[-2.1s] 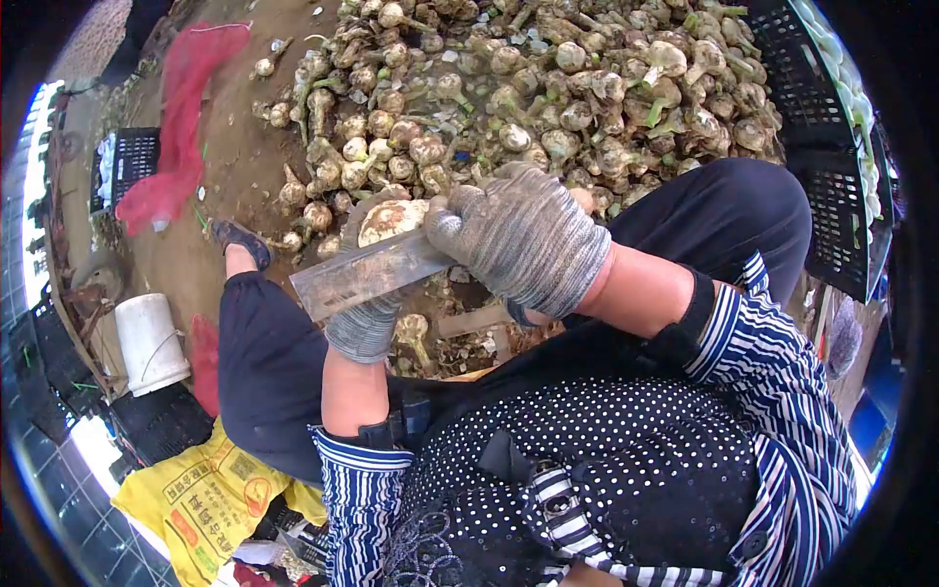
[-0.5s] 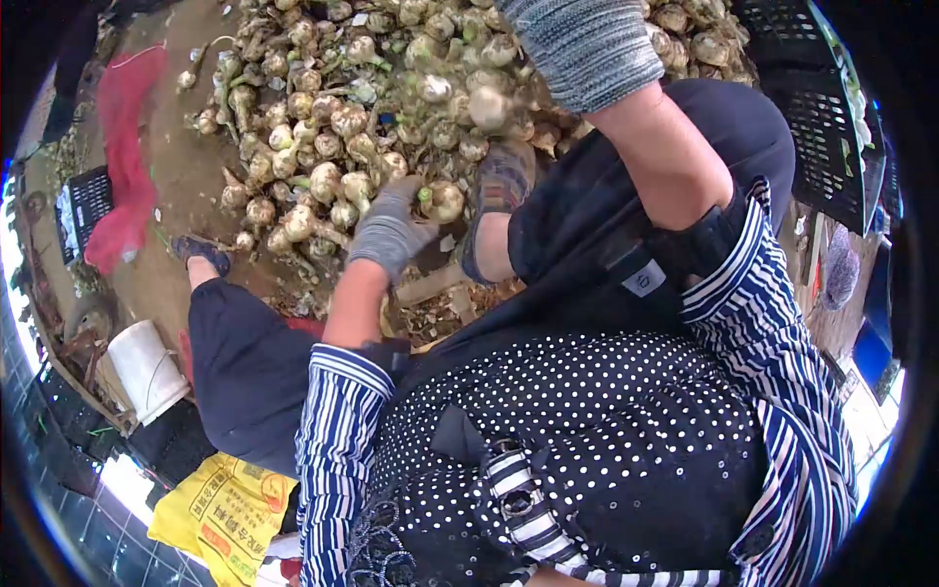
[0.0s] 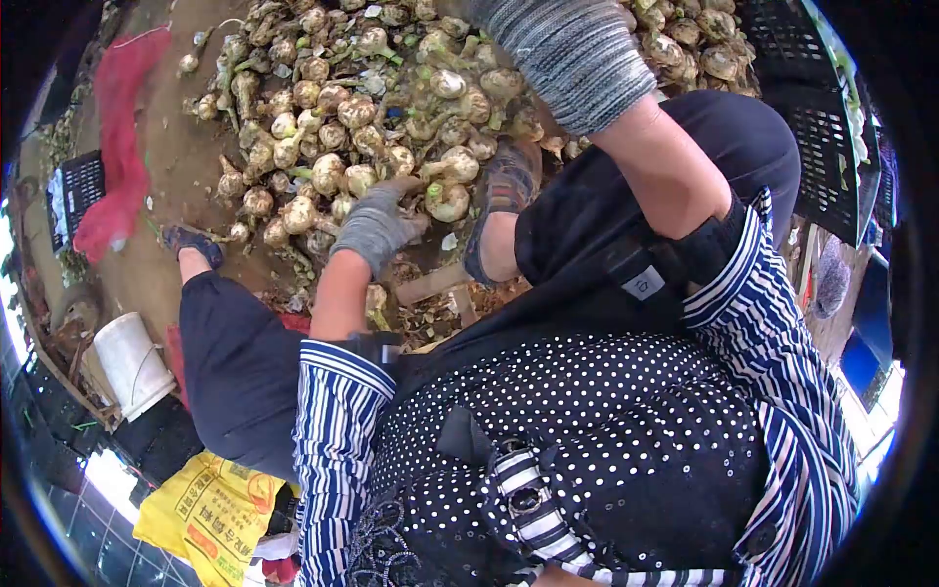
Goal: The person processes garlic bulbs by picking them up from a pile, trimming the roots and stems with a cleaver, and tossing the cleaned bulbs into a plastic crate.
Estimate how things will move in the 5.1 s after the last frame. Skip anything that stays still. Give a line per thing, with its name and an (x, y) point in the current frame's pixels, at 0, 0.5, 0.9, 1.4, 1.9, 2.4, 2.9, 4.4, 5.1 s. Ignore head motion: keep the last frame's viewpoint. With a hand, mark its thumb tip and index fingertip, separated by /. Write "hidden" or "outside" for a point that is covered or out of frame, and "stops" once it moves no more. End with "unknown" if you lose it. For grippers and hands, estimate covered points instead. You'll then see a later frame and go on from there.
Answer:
cleaver with wooden handle: hidden outside (292, 136) (319, 133) (283, 203) (290, 269) hidden (334, 115) (277, 227)
garlic bulb: hidden (328, 173) (316, 192) (232, 202) (301, 193) (288, 215) (482, 84) hidden hidden
garlic bulb: hidden hidden hidden hidden hidden hidden hidden (256, 143) (310, 182)
left hand: (413, 214)/(407, 181) (380, 147)/(368, 146) (291, 153)/(304, 141) (218, 215)/(199, 206) (331, 213)/(331, 179) (324, 242)/(322, 217) (351, 166)/(342, 129) (219, 192)/(209, 183) (363, 210)/(332, 156)
right hand: outside (449, 26)/(443, 1) (383, 129)/(384, 108) (371, 171)/(374, 148) (380, 178)/(378, 166) (368, 186)/(338, 162) outside (383, 168)/(389, 140) (386, 179)/(378, 165)

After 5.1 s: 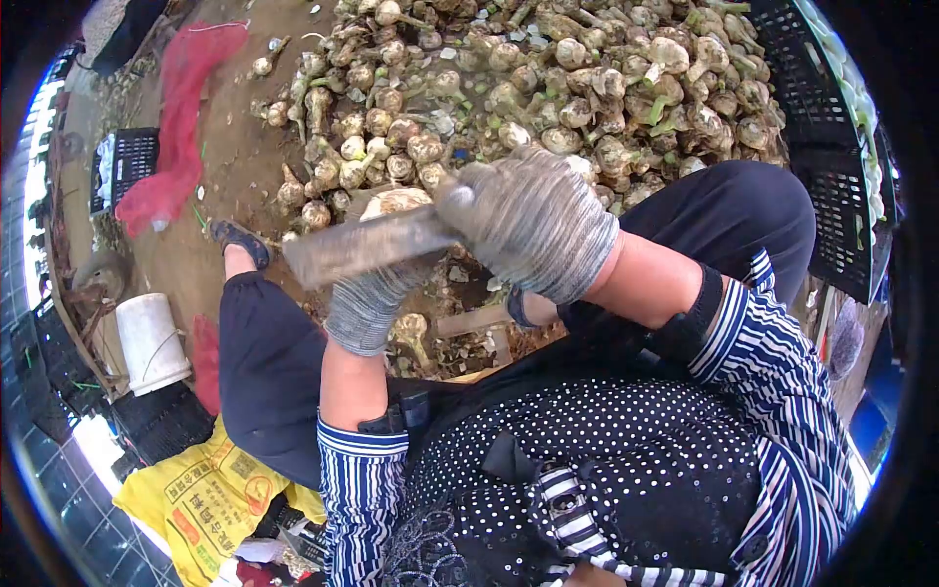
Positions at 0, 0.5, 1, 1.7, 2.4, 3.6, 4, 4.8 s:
cleaver with wooden handle: (370, 245) (376, 262) hidden hidden hidden hidden (375, 264) (435, 124)
small tool with round wooden handle: hidden hidden hidden hidden (351, 243) (369, 280) hidden hidden
garlic bulb: (396, 210) (370, 223) (546, 155) hidden hidden hidden hidden hidden
garlic bulb with green stem: hidden hidden hidden hidden hidden (380, 243) (394, 212) (391, 272)
left hand: (439, 243)/(419, 190) (412, 250)/(398, 224) (480, 210)/(463, 153) (461, 264)/(447, 236) (326, 230)/(345, 218) (380, 247)/(393, 242) (429, 244)/(425, 223) (415, 311)/(383, 233)
right hand: (474, 222)/(467, 208) (459, 213)/(442, 191) (577, 17)/(571, 7) (560, 40)/(542, 13) (484, 244)/(467, 217) (498, 101)/(502, 91) (466, 226)/(452, 206) (491, 139)/(493, 126)

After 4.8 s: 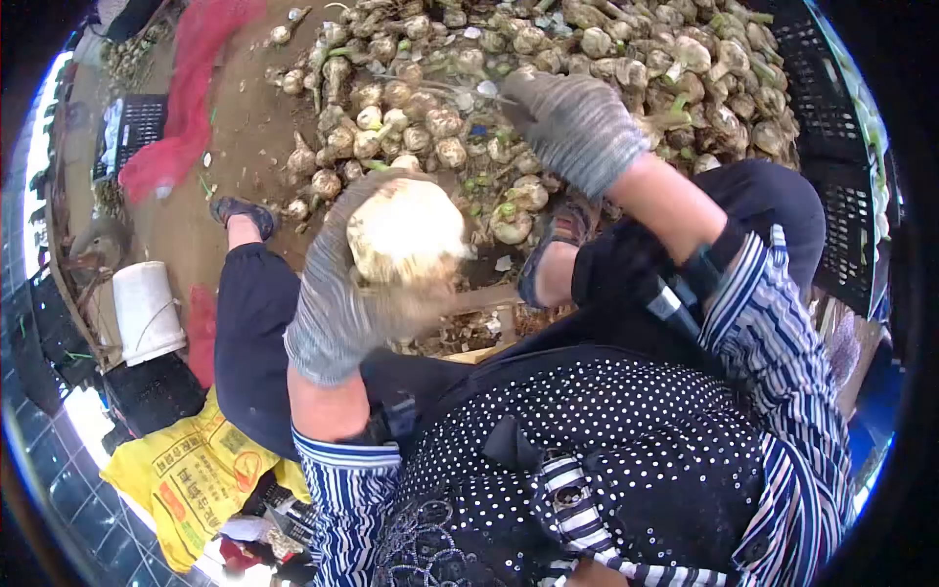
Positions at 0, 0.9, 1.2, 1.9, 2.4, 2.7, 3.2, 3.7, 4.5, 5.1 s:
cleaver with wooden handle: (462, 91) (578, 0) (692, 26) (588, 23) (472, 30) (402, 206) (415, 250) (441, 82) (632, 2) (634, 25)
small tool with round wooden handle: hidden (419, 209) hidden hidden hidden hidden hidden hidden (411, 190) (421, 191)
garlic bulb with green stem: (406, 235) (390, 153) (446, 135) (576, 110) (648, 106) stops
large garlic bulb with long stem: hidden hidden hidden (406, 185) (405, 159) (422, 169) (409, 209) (353, 223) (382, 129) (601, 83)
left hand: (432, 272)/(405, 189) (435, 152)/(425, 134) (453, 159)/(434, 128) (412, 210)/(396, 168) (435, 177)/(420, 150) (442, 206)/(446, 170) (377, 191)/(445, 185) (343, 242)/(372, 207) (403, 137)/(403, 129) (465, 166)/(434, 142)
right hand: (517, 110)/(520, 98) (552, 62)/(553, 49) (644, 29)/(640, 32) (575, 64)/(579, 80) (538, 107)/(533, 95) (505, 184)/(497, 165) (492, 200)/(487, 183) (496, 141)/(501, 122) (602, 45)/(587, 45) (621, 46)/(608, 48)

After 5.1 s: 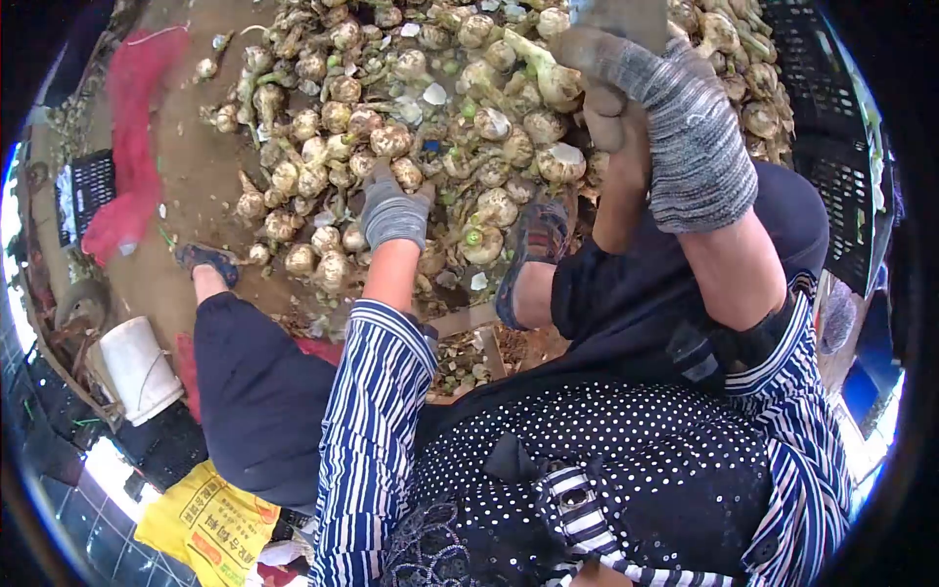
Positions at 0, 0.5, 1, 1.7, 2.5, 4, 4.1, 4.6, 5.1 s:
cleaver with wooden handle: (619, 18) (439, 57) (458, 116) (383, 193) (385, 314) (343, 228) (354, 216) (442, 177) (400, 157)
small tool with round wooden handle: (373, 253) (383, 239) (380, 265) (377, 307) (389, 365) hidden hidden (366, 284) (376, 312)
garlic bulb with green stem: (403, 176) (389, 199) (318, 282) (356, 233) (372, 260) hidden hidden (410, 24) (410, 24)
garlic bulb: hidden hidden hidden hidden hidden hidden hidden (380, 153) (410, 217)
left hand: (424, 186)/(385, 164) (354, 194)/(395, 187) (348, 305)/(302, 236) (376, 264)/(353, 215) (295, 293)/(364, 248) (412, 237)/(388, 218) (391, 246)/(360, 221) (339, 217)/(314, 200) (450, 254)/(401, 193)
right hand: (603, 51)/(582, 50) (501, 135)/(495, 123) (518, 152)/(519, 131) (469, 220)/(468, 203) (461, 249)/(446, 229) (461, 208)/(461, 187) (467, 199)/(461, 178) (456, 238)/(457, 215) (457, 225)/(463, 188)

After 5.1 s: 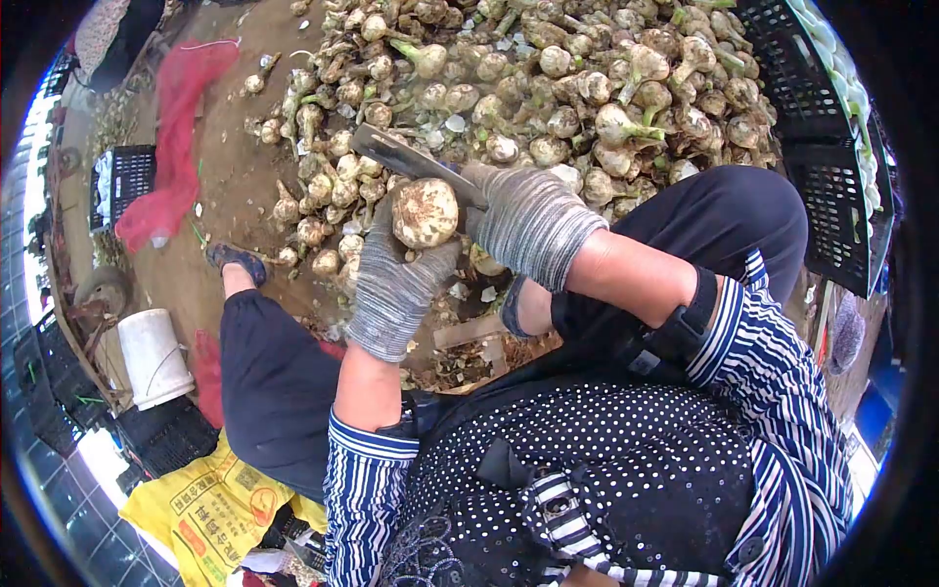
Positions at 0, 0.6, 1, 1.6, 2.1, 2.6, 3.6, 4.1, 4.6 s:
cleaver with wooden handle: (418, 164) (370, 276) (398, 261) (438, 168) (473, 95) (428, 136) (430, 140) (500, 57) (423, 123)
small tool with round wooden handle: (390, 277) (397, 306) (401, 323) hidden hidden hidden hidden hidden hidden
garlic bulb: (424, 213) (384, 229) (385, 230) hidden hidden hidden hidden hidden hidden
left hand: (454, 242)/(418, 195) (391, 258)/(398, 216) (382, 278)/(385, 224) (407, 271)/(397, 241) (422, 269)/(421, 247) (429, 241)/(418, 234) (415, 226)/(397, 206) (465, 150)/(462, 123) (453, 155)/(427, 134)
right hand: (460, 218)/(467, 192) (458, 242)/(449, 230) (490, 185)/(472, 163) (538, 85)/(531, 53) (488, 133)/(491, 108) (483, 172)/(491, 156) (504, 160)/(499, 150) (507, 110)/(516, 94) (501, 140)/(505, 127)

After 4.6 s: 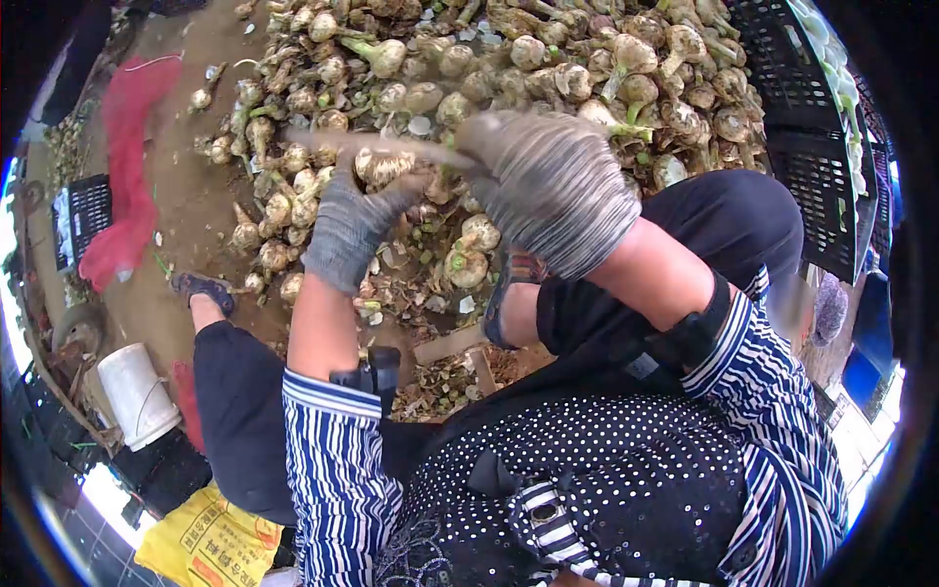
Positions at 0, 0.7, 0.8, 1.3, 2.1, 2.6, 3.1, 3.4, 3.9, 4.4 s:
cleaver with wooden handle: (381, 147) (379, 145) (378, 160) (304, 210) (619, 30) (547, 46) (341, 242) (339, 321) (373, 160) (334, 139)
small tool with round wooden handle: hidden hidden hidden (356, 379) (425, 227) hidden hidden hidden hidden (340, 352)
garlic bulb: (386, 164) (328, 346) (315, 332) (290, 330) (508, 153) hidden hidden hidden hidden hidden
garlic bulb: hidden hidden hidden hidden hidden (381, 171) (367, 208) (350, 257) (301, 340) (260, 292)
left hand: (419, 174)/(387, 147) (378, 380)/(341, 310) (359, 358)/(322, 295) (332, 347)/(282, 293) (432, 174)/(409, 149) (399, 180)/(352, 169) (389, 240)/(392, 200) (397, 303)/(359, 244) (360, 369)/(289, 302) (297, 328)/(265, 257)
right hand: (475, 161)/(480, 143) (465, 174)/(460, 152) (455, 194)/(454, 171) (388, 258)/(400, 237) (578, 71)/(571, 74) (546, 92)/(542, 108) (457, 218)/(450, 191) (444, 275)/(426, 251) (453, 177)/(450, 161) (404, 226)/(410, 199)

